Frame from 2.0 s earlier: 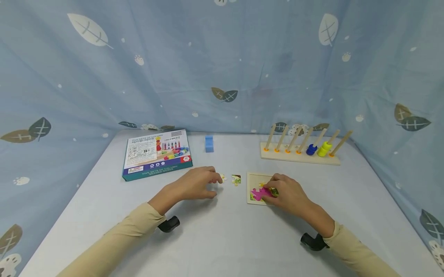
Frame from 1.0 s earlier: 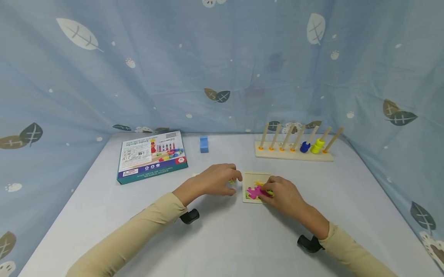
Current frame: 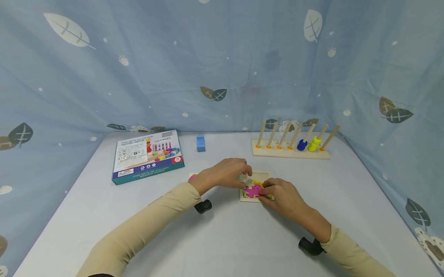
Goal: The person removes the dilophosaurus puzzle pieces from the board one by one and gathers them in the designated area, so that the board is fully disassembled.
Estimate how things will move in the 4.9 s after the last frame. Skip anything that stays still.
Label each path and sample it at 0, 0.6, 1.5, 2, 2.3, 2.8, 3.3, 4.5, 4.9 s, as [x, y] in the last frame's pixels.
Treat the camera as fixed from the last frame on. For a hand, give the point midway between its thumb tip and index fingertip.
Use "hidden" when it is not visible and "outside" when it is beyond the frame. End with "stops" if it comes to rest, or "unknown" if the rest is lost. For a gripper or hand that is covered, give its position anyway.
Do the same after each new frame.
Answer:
pink and yellow puzzle piece: [257, 186] [257, 186] [258, 184] [251, 176] [241, 174] [223, 176] [213, 187] hidden [210, 194]
left hand: [247, 183] [256, 186] [260, 190] [255, 181] [244, 179] [225, 181] [215, 192] [222, 192] [236, 189]

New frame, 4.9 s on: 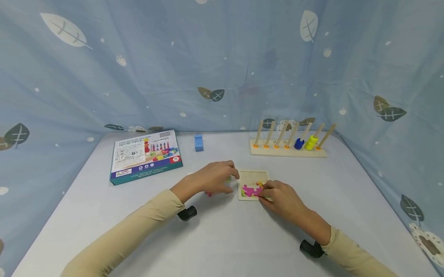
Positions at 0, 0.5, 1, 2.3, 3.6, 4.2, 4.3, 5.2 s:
green and orange puzzle edge piece: [261, 184] [261, 184] [261, 184] [265, 184] [266, 179] [242, 176] [237, 177] [228, 188]
left hand: [234, 188] [254, 184] [265, 184] [266, 185] [265, 180] [241, 179] [238, 181] [227, 191]

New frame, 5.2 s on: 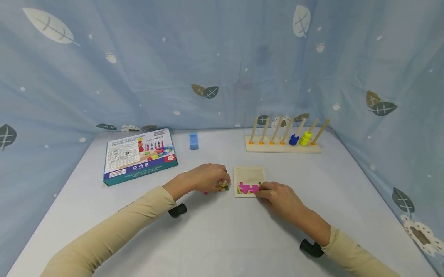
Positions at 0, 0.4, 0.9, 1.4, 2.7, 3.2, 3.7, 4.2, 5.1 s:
pink and green puzzle corner piece: [242, 189] [242, 189] [242, 189] [244, 188] [242, 182] [229, 175] [214, 176] [202, 178] [181, 200]
left hand: [223, 189] [225, 187] [240, 188] [245, 193] [244, 188] [232, 180] [217, 181] [204, 183] [185, 205]
right hand: [259, 199] [257, 199] [254, 192] [250, 194] stops

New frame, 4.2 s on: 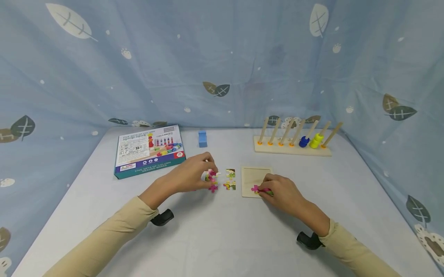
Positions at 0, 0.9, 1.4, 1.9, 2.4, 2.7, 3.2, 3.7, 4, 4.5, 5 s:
pink and green puzzle corner piece: [210, 176] [189, 197] stops
left hand: [213, 181] [193, 202] [190, 205] [196, 200] [224, 194] [238, 193] [252, 192] [259, 192] stops
right hand: [258, 195] [258, 195] [257, 195] [261, 195] [267, 192] stops

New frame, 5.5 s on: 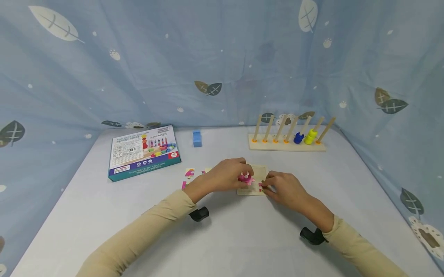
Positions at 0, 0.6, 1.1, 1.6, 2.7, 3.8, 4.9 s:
mostly pink puzzle edge piece: [246, 179] [220, 181] [208, 194] [206, 200] stops
left hand: [249, 184] [223, 186] [210, 199] [208, 206] [233, 195] [262, 188] [260, 188]
right hand: [261, 191] [261, 190] [261, 190] [261, 190] [260, 183] stops

